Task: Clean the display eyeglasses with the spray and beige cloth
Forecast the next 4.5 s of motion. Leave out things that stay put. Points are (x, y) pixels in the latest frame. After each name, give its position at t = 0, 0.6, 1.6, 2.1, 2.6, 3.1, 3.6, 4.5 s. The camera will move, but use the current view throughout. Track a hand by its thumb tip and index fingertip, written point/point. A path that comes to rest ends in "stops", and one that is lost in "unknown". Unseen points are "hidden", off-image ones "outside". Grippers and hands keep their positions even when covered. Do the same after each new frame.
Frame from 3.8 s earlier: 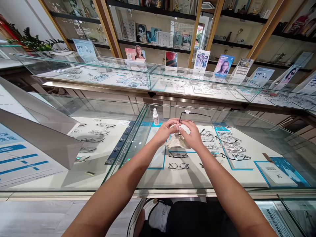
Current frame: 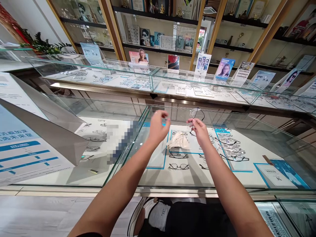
thin black-framed eyeglasses: (193, 121) (192, 122) (189, 123) (196, 121) (193, 121) (189, 122) (187, 124) (198, 122)
beige cleaning cloth: (179, 141) (176, 137) (172, 127) (177, 131) (183, 130) (178, 130) (176, 131) (176, 133)
left hand: (169, 123)/(167, 117) (176, 128)/(176, 133) (167, 117)/(177, 118) (172, 123)/(173, 125) (180, 131)/(184, 128) (177, 124)/(177, 128) (175, 121)/(173, 127) (179, 132)/(177, 128)
right hand: (192, 119)/(188, 121) (191, 120)/(188, 121) (192, 121)/(188, 124) (198, 117)/(195, 120) (194, 119)/(191, 121) (191, 120)/(187, 123) (189, 122)/(186, 124) (199, 116)/(196, 118)

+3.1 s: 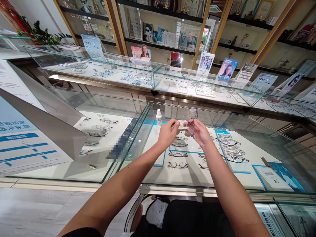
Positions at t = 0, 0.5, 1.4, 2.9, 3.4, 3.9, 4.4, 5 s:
thin black-framed eyeglasses: (192, 121) (190, 123) (200, 122) (195, 121) (194, 121) (189, 123) (189, 123) (184, 128)
beige cleaning cloth: (181, 128) (179, 129) (178, 131) (180, 130) (178, 129) (175, 126) (173, 125) (176, 127)
left hand: (179, 122)/(179, 127) (178, 120)/(175, 126) (181, 131)/(179, 127) (185, 131)/(184, 122) (180, 121)/(179, 122) (178, 116)/(174, 118) (177, 117)/(170, 118) (182, 123)/(173, 119)
right hand: (194, 119)/(190, 122) (192, 121)/(188, 123) (203, 115)/(199, 117) (198, 119)/(194, 122) (197, 120)/(192, 123) (190, 124)/(187, 127) (190, 124)/(187, 127) (185, 129)/(182, 134)

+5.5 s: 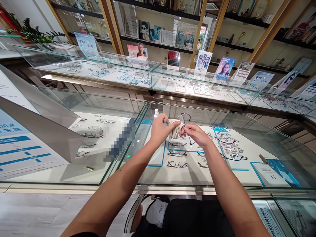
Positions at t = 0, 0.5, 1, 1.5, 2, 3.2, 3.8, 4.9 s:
beige cleaning cloth: (176, 127) (180, 122) (184, 122) (183, 122) (180, 123) (182, 121) (180, 123) (180, 123)
left hand: (180, 122)/(164, 124) (183, 121)/(180, 127) (181, 121)/(181, 130) (183, 123)/(181, 128) (179, 117)/(180, 125) (181, 121)/(182, 124) (181, 121)/(180, 123) (178, 118)/(178, 124)

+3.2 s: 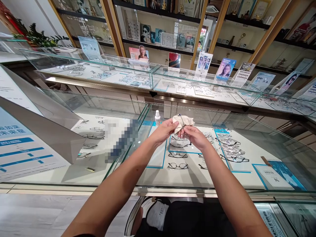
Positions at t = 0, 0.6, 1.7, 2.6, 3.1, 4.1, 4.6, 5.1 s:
beige cleaning cloth: (183, 122) (180, 124) (180, 124) (177, 121) (165, 129) (177, 135) (182, 137) (183, 136)
left hand: (181, 122)/(183, 125) (182, 122)/(181, 124) (178, 119)/(179, 126) (172, 113)/(176, 117) (171, 122)/(170, 128) (181, 136)/(180, 136) (182, 139)/(184, 134) (184, 136)/(186, 134)
right hand: (184, 128)/(182, 135) (180, 131)/(178, 138) (179, 132)/(177, 136) (183, 128)/(180, 133) (179, 133)/(176, 134) (183, 127)/(182, 129) (185, 126)/(183, 125) (187, 125)/(186, 124)

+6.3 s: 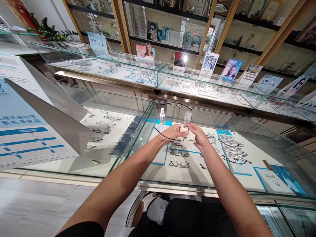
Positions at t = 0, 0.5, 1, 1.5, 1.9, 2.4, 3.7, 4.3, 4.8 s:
thin black-framed eyeglasses: (187, 124) (188, 124) (188, 124) (187, 126) (185, 130) stops
beige cleaning cloth: (188, 133) (186, 135) (185, 133) (182, 125) (183, 125) (181, 125) stops
left hand: (190, 134)/(191, 130) (189, 130)/(191, 128) (191, 131)/(190, 131) (182, 120)/(184, 123) (185, 126)/(185, 126) (186, 127)/(184, 125) (184, 124)/(184, 125) (186, 128)/(184, 127) unknown
right hand: (188, 125)/(186, 126) (189, 124)/(187, 125) (188, 125)/(189, 126) (190, 126)/(190, 127) (186, 130)/(187, 132) (184, 131)/(183, 134) stops

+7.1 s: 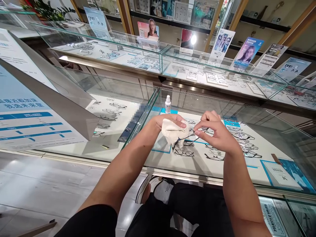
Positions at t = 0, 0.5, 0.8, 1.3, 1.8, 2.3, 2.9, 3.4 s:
thin black-framed eyeglasses: (195, 132) (197, 113) stops
beige cleaning cloth: (174, 132) (184, 122) (185, 124) (189, 125) (189, 125) (190, 126) (190, 125) (192, 124)
left hand: (186, 128)/(184, 129) (192, 116)/(190, 120) (194, 119)/(189, 123) (196, 112)/(198, 117) (196, 114)/(197, 120) (197, 116)/(198, 123) (199, 124)/(199, 122) (199, 120)/(198, 122)
right hand: (194, 132)/(193, 133) (199, 112)/(196, 115) stops

